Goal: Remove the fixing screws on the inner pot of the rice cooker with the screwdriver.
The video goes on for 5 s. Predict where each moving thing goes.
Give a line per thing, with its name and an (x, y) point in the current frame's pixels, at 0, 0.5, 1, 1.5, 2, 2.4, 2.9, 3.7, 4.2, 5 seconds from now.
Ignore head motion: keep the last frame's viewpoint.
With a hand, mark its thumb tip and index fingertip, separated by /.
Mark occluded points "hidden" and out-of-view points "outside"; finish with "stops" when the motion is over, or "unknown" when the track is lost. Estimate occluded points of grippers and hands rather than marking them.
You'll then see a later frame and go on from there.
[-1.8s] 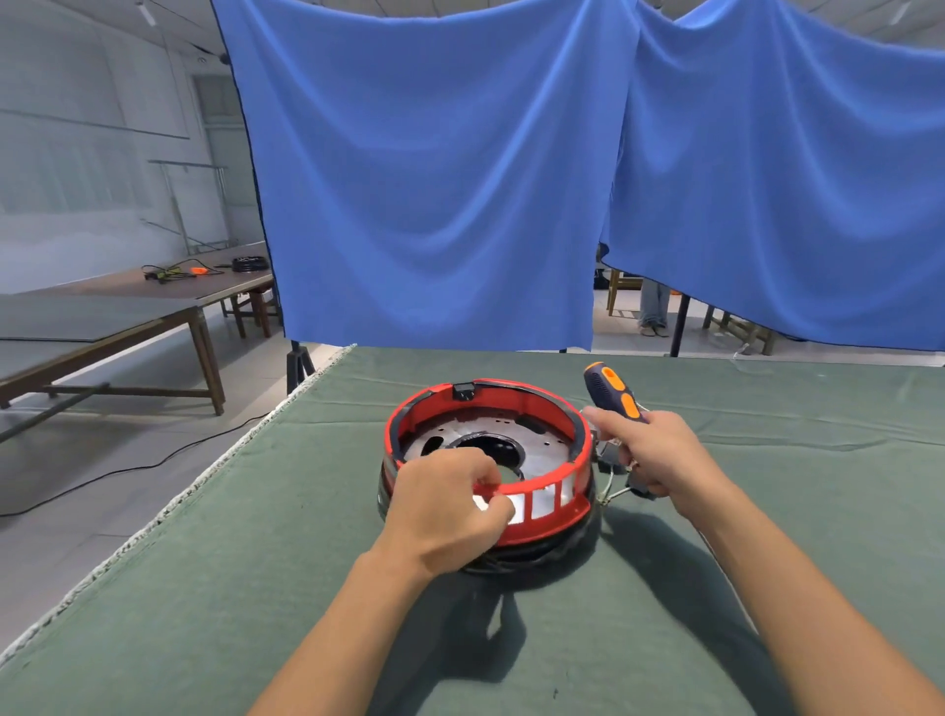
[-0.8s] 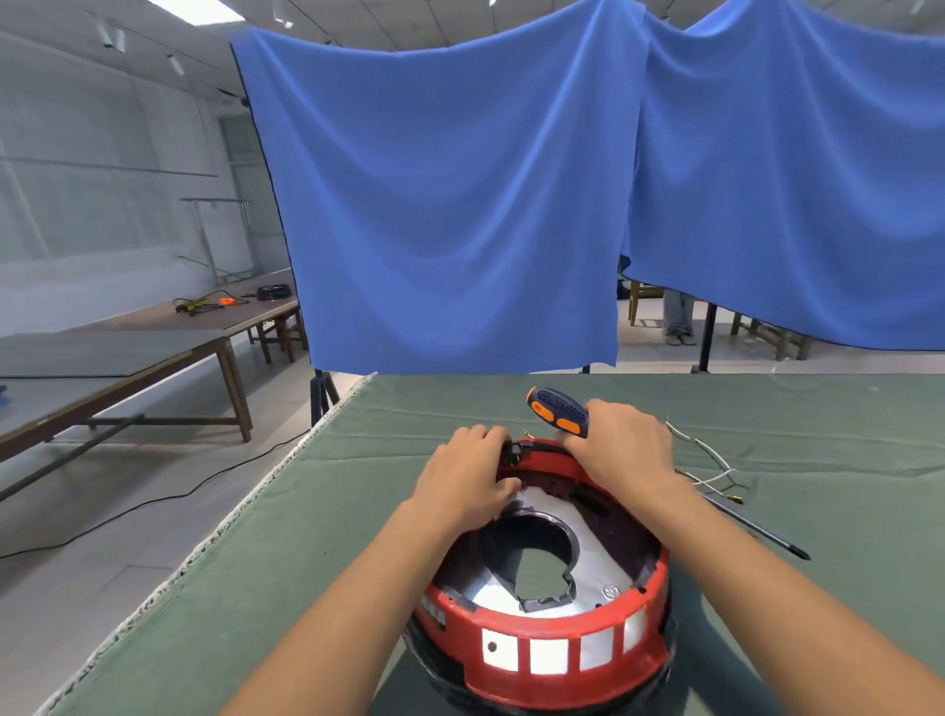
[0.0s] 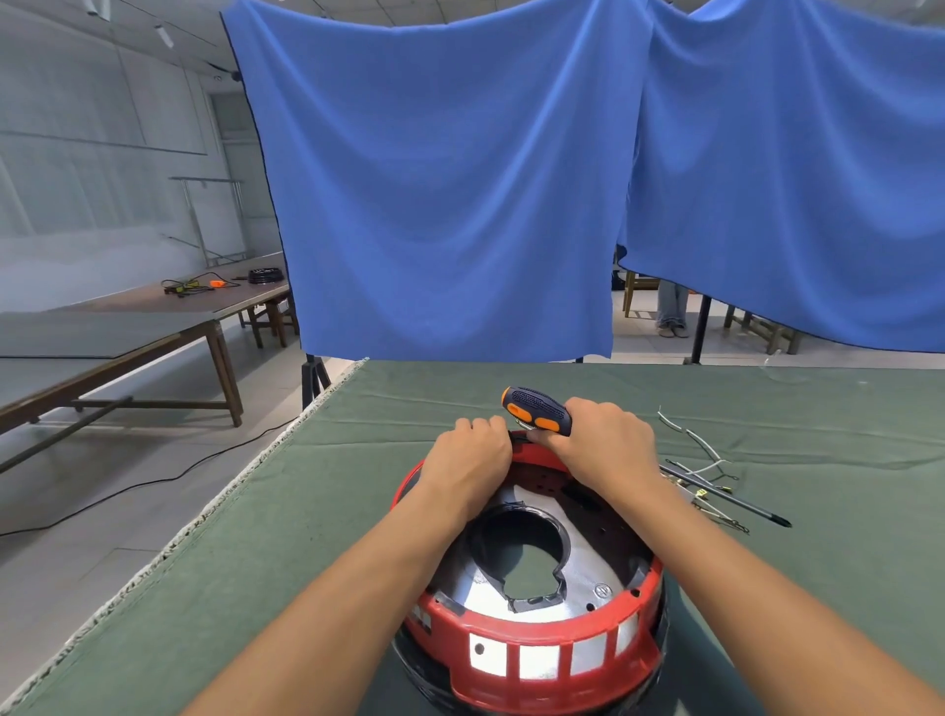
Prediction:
screwdriver with black and orange handle: (579, 428) (580, 426) (584, 428) (584, 428) (583, 428) (582, 429) (582, 429) (604, 404) (685, 447) (639, 464)
small black power socket: (518, 438) (522, 438) (518, 440) (515, 442) (514, 442) hidden hidden (533, 442) (578, 500) (594, 497)
left hand: (483, 433)/(493, 426) (497, 428)/(499, 422) (496, 431)/(494, 431) (506, 441)/(496, 436) (510, 445)/(493, 437) (504, 442)/(494, 440) (505, 440)/(499, 439) (547, 449)/(526, 434) (579, 497)/(576, 457) (588, 493)/(573, 495)
right hand: (527, 421)/(565, 422) (533, 417)/(566, 422) (538, 417)/(573, 423) (540, 417)/(575, 423) (539, 417)/(576, 420) (537, 418)/(574, 425) (537, 419)/(574, 422) (566, 393)/(595, 416) (610, 456)/(626, 480) (613, 475)/(637, 491)

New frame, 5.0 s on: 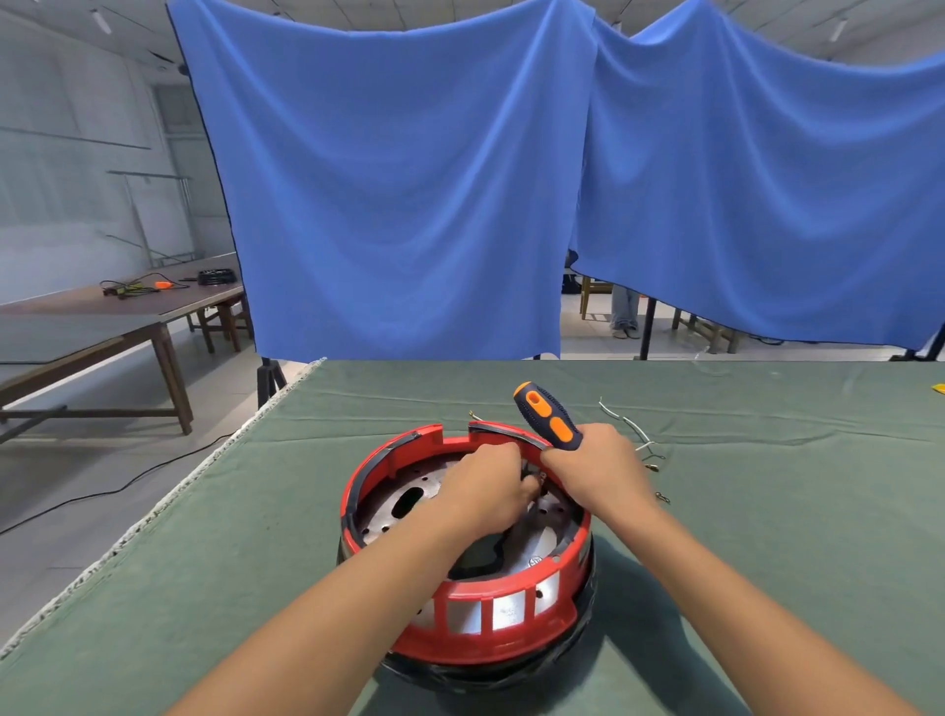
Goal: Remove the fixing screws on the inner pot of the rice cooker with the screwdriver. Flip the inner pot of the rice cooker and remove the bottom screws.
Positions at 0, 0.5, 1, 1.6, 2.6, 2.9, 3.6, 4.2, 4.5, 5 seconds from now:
red and black rice cooker base with metal plate: (468, 552) (463, 554) (469, 550) (470, 537) (432, 459) (459, 482) (515, 549) stops
screwdriver with black and orange handle: (573, 443) (601, 425) (629, 431) (585, 443) (611, 338) (571, 370) (491, 353) stops
small black power socket: (530, 471) (555, 440) (593, 456) hidden (560, 471) (560, 471) hidden hidden hidden hidden
left hand: (529, 472)/(517, 475) (544, 445)/(545, 418) (488, 465)/(491, 477) (501, 462)/(496, 490) (331, 441)/(361, 457) (327, 487)/(350, 491) (380, 495)/(409, 477) (383, 493)/(403, 470) (383, 498)/(395, 480) (383, 497)/(390, 482)
right hand: (551, 455)/(571, 467) (545, 423)/(557, 441) (589, 432)/(611, 447) (566, 465)/(580, 473) (628, 270)/(597, 323) (581, 323)/(568, 354) (485, 305)/(505, 343) (478, 305)/(499, 339) stops

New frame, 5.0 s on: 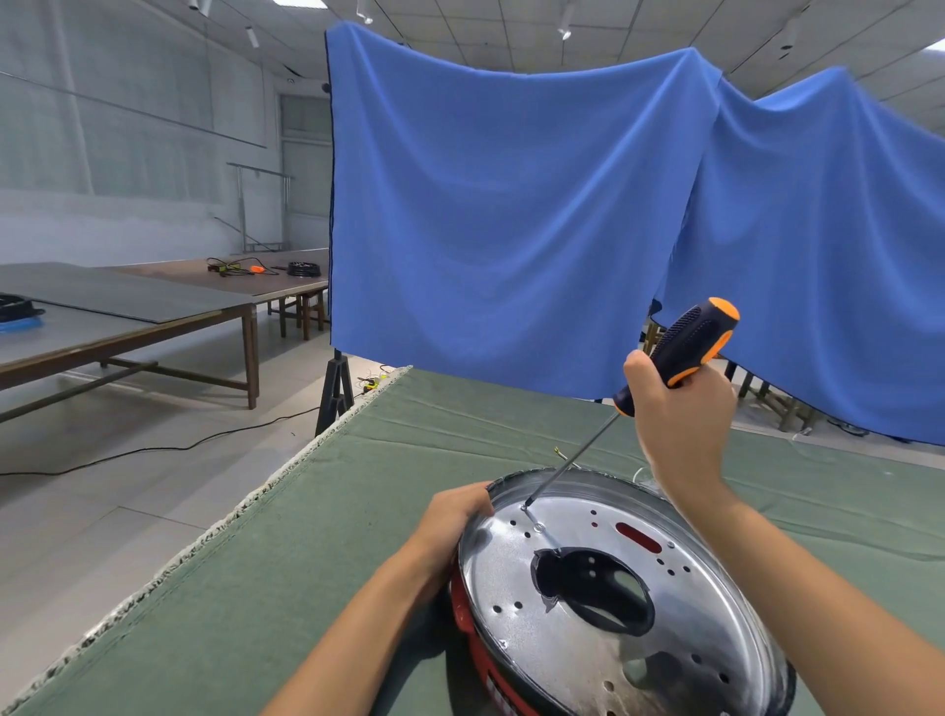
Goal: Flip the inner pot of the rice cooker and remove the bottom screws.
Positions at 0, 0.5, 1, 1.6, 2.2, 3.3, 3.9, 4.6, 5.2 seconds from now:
screwdriver with black and orange handle: (632, 399) (578, 373) (571, 362) (573, 365) (547, 365) (565, 373) (567, 375) (565, 368) (581, 370)
left hand: (490, 520)/(499, 506) (486, 518)/(494, 511) (544, 458)/(552, 463) (544, 457)/(538, 473) (536, 477)/(539, 461) (498, 500)/(513, 508) stops
right hand: (633, 354)/(639, 387) (571, 345)/(593, 367) (562, 333)/(583, 337) (587, 277)/(589, 301) (505, 302)/(560, 299) (553, 315)/(571, 310) (571, 288)/(583, 309) (568, 283)/(567, 290) (550, 284)/(602, 297)

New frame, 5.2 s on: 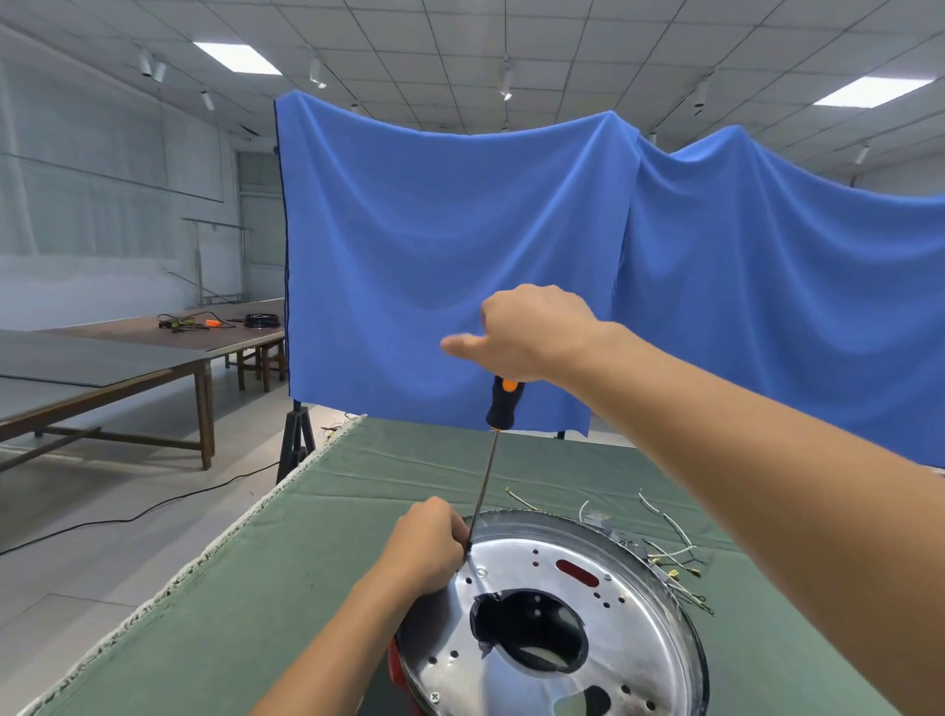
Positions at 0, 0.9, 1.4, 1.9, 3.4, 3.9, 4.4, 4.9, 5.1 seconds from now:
screwdriver with black and orange handle: (501, 416) (498, 418) (497, 422) (510, 418) (504, 518) (504, 522) (502, 523) (510, 517) (518, 491)
left hand: (438, 554)/(458, 559) (445, 552)/(460, 558) (446, 552)/(460, 556) (451, 546)/(467, 548) (385, 544)/(387, 537) (415, 522)/(421, 523) (407, 529)/(416, 531) (431, 482)/(447, 428) (502, 486)/(511, 467)
right hand: (468, 338)/(513, 348) (485, 341)/(481, 335) (480, 342)/(501, 350) (511, 356)/(511, 334) (525, 539)/(532, 521) (500, 554)/(520, 530) (518, 560)/(522, 531) (535, 522)/(540, 506) (546, 488)/(560, 478)

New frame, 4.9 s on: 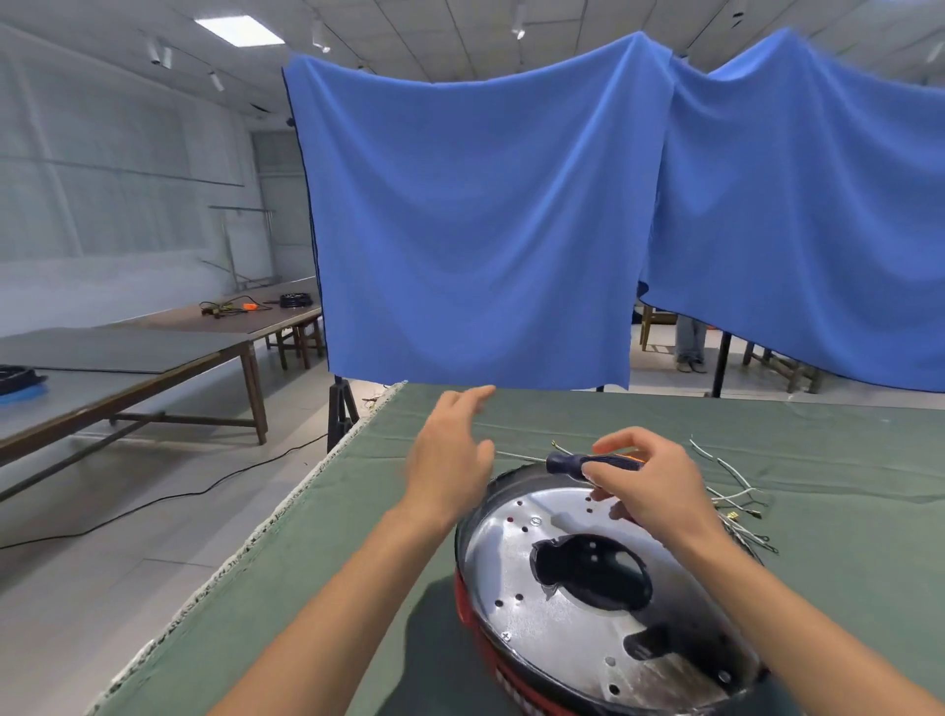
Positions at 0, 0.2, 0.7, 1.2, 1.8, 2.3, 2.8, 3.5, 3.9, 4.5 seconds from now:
red and black rice cooker base with metal plate: (605, 590) (605, 590) (605, 590) (600, 589) (598, 592) (597, 593) (597, 597) (588, 577) stops
screwdriver with black and orange handle: (563, 465) (570, 438) (678, 392) (711, 378) (714, 384) (718, 383) (699, 374) (695, 363) (688, 365) (673, 365)
left hand: (480, 436)/(491, 382) (552, 435)/(560, 416) (601, 446)/(620, 405) (636, 504)/(634, 452) (631, 509)/(633, 451) (630, 508)/(632, 453) (630, 510)/(633, 455) (677, 455)/(675, 484) (676, 482)/(680, 488) (638, 513)/(655, 507)
right hand: (588, 469)/(592, 453) (599, 433)/(614, 423) (678, 337)/(696, 361) (702, 326)/(743, 329) (704, 335)/(740, 339) (706, 330)/(746, 338) (684, 329)/(706, 333) (683, 268)/(721, 284) (677, 286)/(698, 310) (659, 303)/(661, 304)

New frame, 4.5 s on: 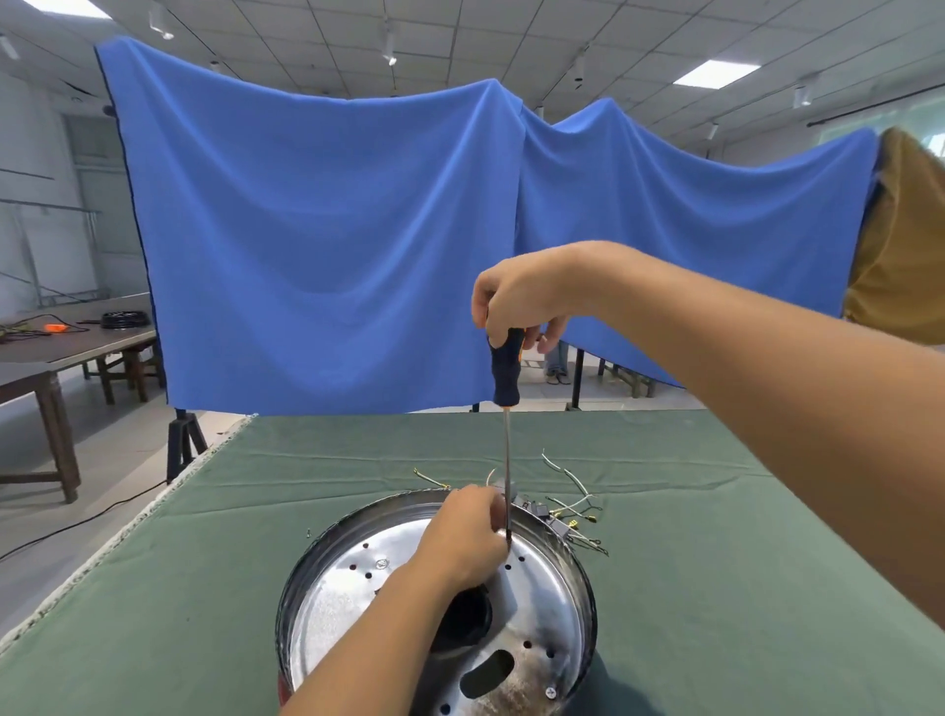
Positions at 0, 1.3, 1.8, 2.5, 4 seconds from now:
screwdriver with black and orange handle: (506, 393) (528, 398) (522, 396) (505, 395) (519, 398)
right hand: (490, 334)/(494, 334) (468, 328)/(522, 330) (514, 329)/(524, 338) (483, 323)/(486, 329) (479, 320)/(515, 322)

